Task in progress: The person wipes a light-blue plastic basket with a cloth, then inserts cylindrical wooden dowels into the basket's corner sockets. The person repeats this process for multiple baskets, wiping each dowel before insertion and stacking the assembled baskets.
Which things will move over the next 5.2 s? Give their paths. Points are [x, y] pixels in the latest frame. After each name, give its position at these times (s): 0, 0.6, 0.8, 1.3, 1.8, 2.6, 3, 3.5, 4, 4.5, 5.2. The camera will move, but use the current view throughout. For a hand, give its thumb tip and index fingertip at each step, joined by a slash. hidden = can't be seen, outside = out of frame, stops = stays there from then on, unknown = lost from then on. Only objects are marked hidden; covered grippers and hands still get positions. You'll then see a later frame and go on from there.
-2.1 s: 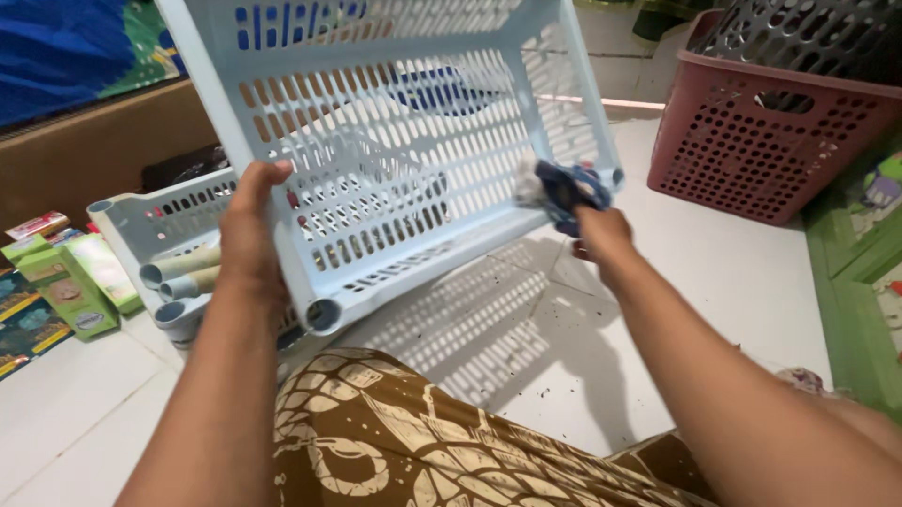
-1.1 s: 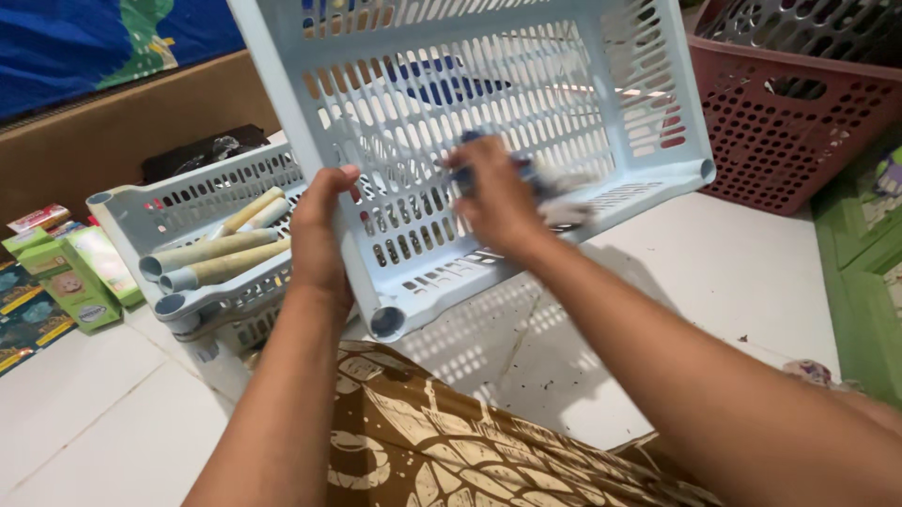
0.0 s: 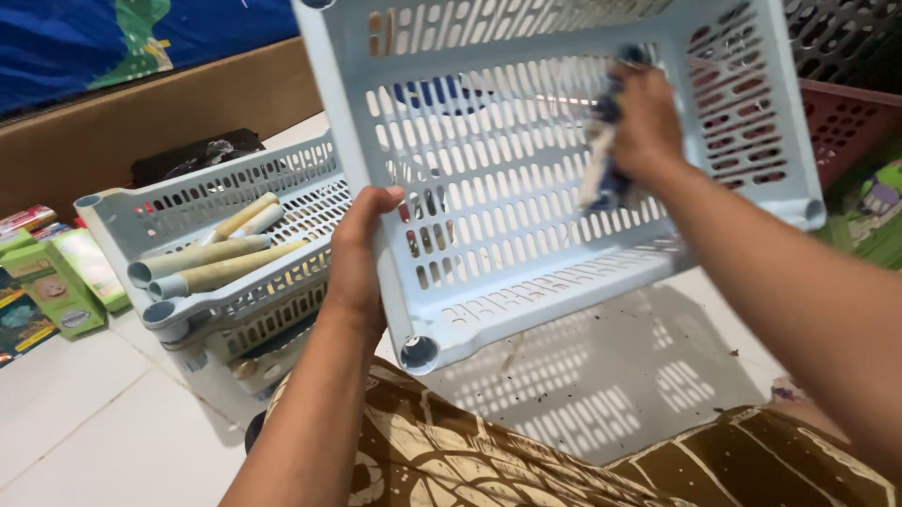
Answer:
light-blue plastic basket: [543, 162] [454, 128] [437, 144] [498, 150] [440, 137] [466, 137] [441, 150] [411, 249] [396, 230] [330, 262] [344, 251]
blue patterned cloth: [609, 141] [417, 314] [573, 247] [463, 319] [684, 337] [591, 240] [734, 207] [588, 327] [431, 294] [506, 327] [502, 306]
left hand: [387, 199]/[410, 204] [328, 173]/[317, 162] [280, 185]/[293, 167] [390, 185]/[337, 143] [327, 159]/[291, 130] [338, 192]/[364, 196] [297, 186]/[300, 169] [261, 321]/[237, 245] [270, 278]/[206, 172] [194, 323]/[147, 208] [204, 339]/[146, 196]
right hand: [613, 117]/[620, 78] [397, 279]/[365, 264] [535, 211]/[523, 200] [435, 272]/[408, 263] [674, 278]/[675, 278] [611, 166]/[563, 155] [761, 177]/[766, 161] [533, 309]/[552, 282] [437, 309]/[431, 271] [483, 312]/[484, 289] [471, 302]/[500, 268]

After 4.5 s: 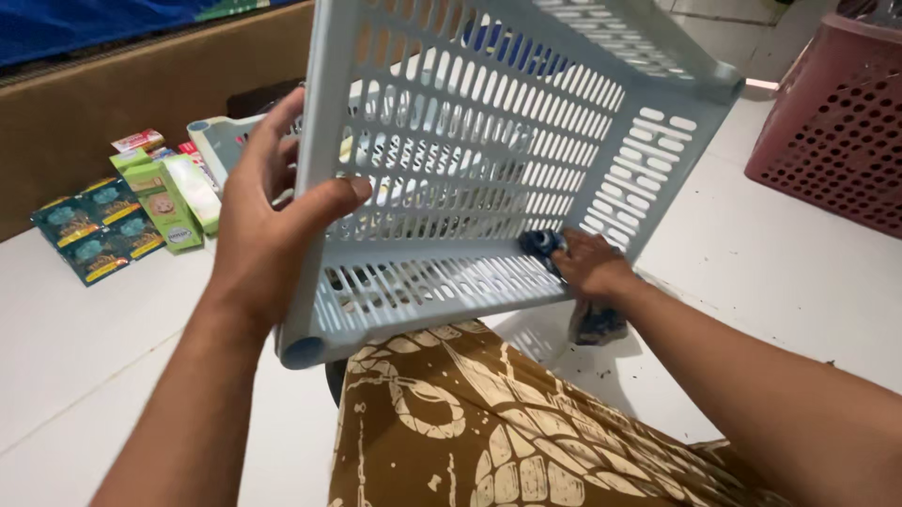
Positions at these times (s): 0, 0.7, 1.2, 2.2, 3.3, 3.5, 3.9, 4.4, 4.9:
light-blue plastic basket: [472, 162] [495, 148] [498, 152] [497, 150] [509, 166] [494, 165] [517, 169] [525, 176] [537, 172]
blue patterned cloth: [575, 282] [578, 258] [659, 260] [494, 187] [410, 272] [543, 256] [399, 286] [566, 274] [702, 302]
left hand: [357, 196]/[309, 90] [371, 209]/[319, 73] [369, 205]/[315, 85] [365, 208]/[318, 111] [398, 218]/[337, 107] [379, 216]/[325, 118] [411, 213]/[348, 106] [425, 237]/[357, 114] [421, 234]/[364, 105]
right hand: [554, 263]/[557, 242] [549, 249]/[580, 220] [637, 217]/[638, 210] [521, 194]/[503, 156] [427, 321]/[423, 272] [563, 286]/[566, 282] [422, 304]/[420, 276] [558, 278]/[566, 257] [646, 262]/[658, 227]

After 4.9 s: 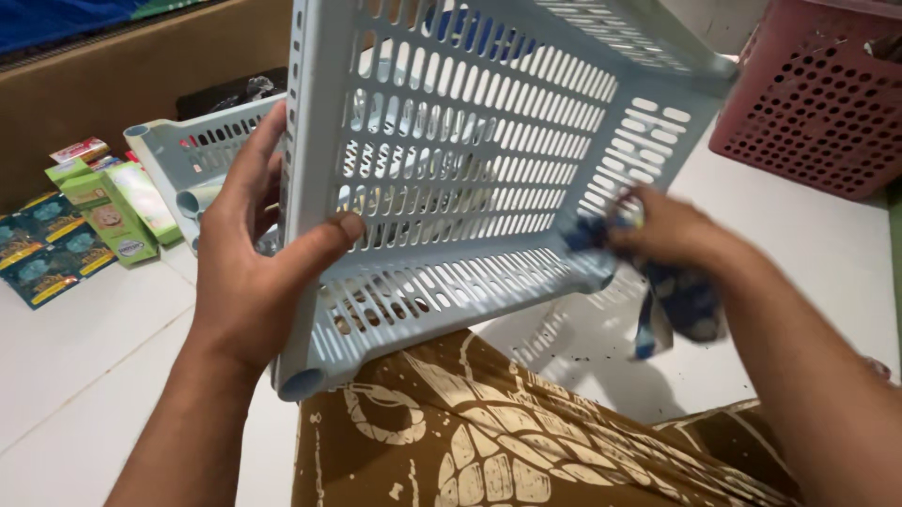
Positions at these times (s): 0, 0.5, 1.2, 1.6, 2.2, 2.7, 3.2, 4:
light-blue plastic basket: [472, 162] [435, 141] [419, 166] [420, 173] [405, 144] [191, 137] outside outside
blue patterned cloth: [662, 282] [416, 258] [694, 288] [592, 159] [690, 296] [545, 210] [116, 257] [135, 484]
left hand: [351, 236]/[281, 101] [317, 218]/[266, 118] [296, 184]/[276, 135] [323, 136]/[316, 87] [276, 154]/[232, 54] outside outside outside
right hand: [606, 245]/[617, 209] [394, 275]/[403, 244] [662, 269]/[674, 263] [599, 192]/[590, 169] [652, 268]/[645, 272] [526, 166]/[518, 190] [103, 191]/[123, 221] [132, 429]/[135, 440]

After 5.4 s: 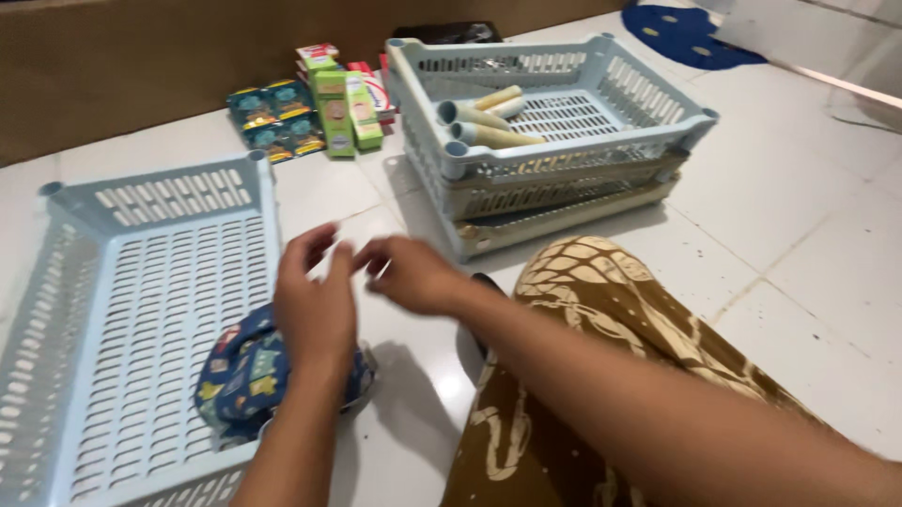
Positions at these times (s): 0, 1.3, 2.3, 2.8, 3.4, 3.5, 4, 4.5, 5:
short beige dowel with blue tip: hidden hidden [775, 143] outside outside outside outside outside outside
left hand: [344, 245]/[331, 230] [461, 106]/[453, 110] [803, 120]/[780, 133] outside outside outside outside outside outside
right hand: [369, 287]/[357, 268] [550, 137]/[546, 139] [762, 174]/[767, 166] outside outside outside outside outside outside

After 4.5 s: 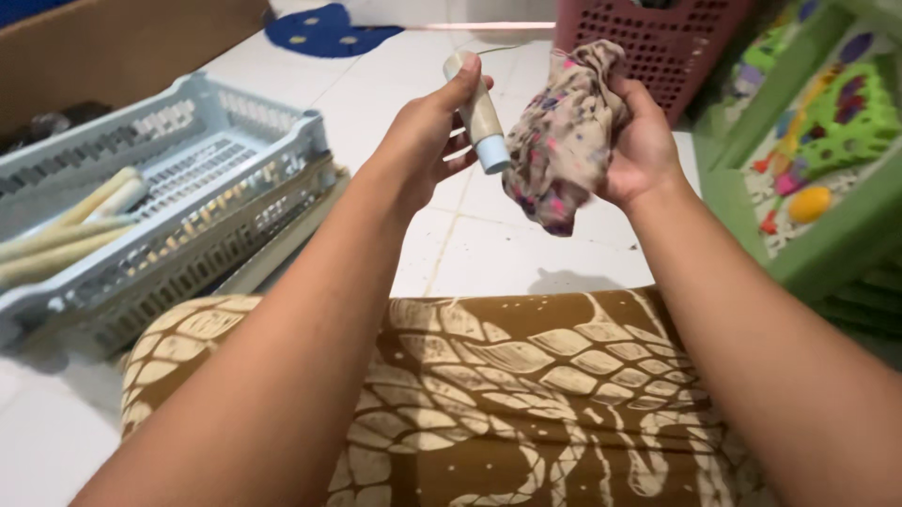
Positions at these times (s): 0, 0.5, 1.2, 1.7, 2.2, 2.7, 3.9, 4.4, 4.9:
short beige dowel with blue tip: [478, 113] [432, 142] [427, 158] [439, 125] hidden hidden [423, 130] [444, 126] [331, 180]
beige floral cloth: [561, 138] [435, 148] [441, 169] [441, 159] [452, 156] [433, 133] [487, 130] [461, 142] [338, 146]
left hand: [471, 65]/[491, 91] [417, 108]/[424, 123] [428, 140]/[426, 158] [441, 116]/[442, 132] [444, 101]/[447, 115] [417, 70]/[412, 63] [402, 100]/[432, 134] [445, 100]/[442, 98] [360, 142]/[372, 154]
right hand: [613, 75]/[564, 73] [506, 83]/[460, 96] [433, 178]/[434, 159] [444, 146]/[442, 138] [455, 148]/[450, 134] [460, 110]/[441, 124] [506, 77]/[487, 89] [481, 61]/[466, 81] [357, 85]/[336, 96]

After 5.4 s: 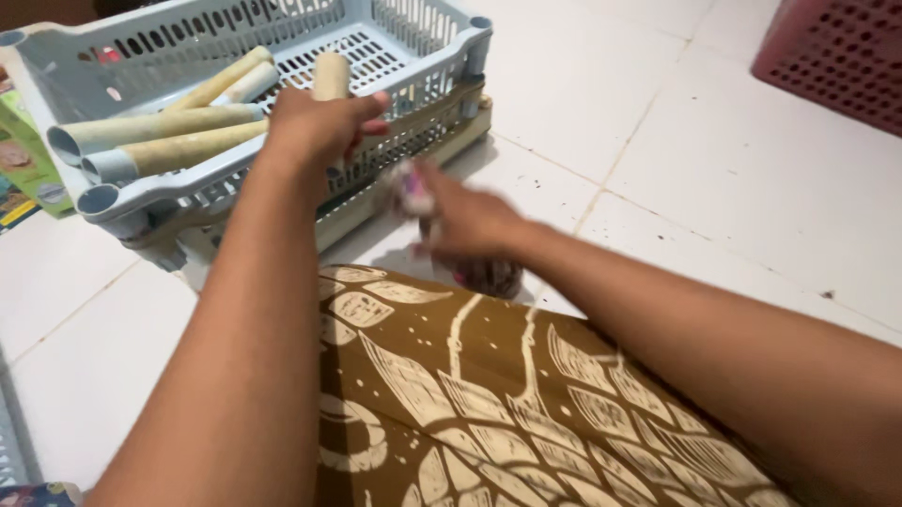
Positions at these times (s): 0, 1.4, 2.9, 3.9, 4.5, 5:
blue patterned cloth: [39, 497] [39, 497] [39, 497] [39, 497] [39, 497] outside
short beige dowel with blue tip: [331, 110] [441, 143] [512, 195] [594, 225] outside outside
beige floral cloth: [451, 232] [650, 250] [662, 350] stops
left hand: [389, 104]/[372, 122] [474, 147]/[465, 161] [414, 176]/[409, 151] [469, 216]/[456, 179] outside outside
right hand: [424, 254]/[429, 174] [650, 244]/[664, 217] [505, 219]/[498, 164] [563, 215]/[626, 154] outside outside/[101, 488]

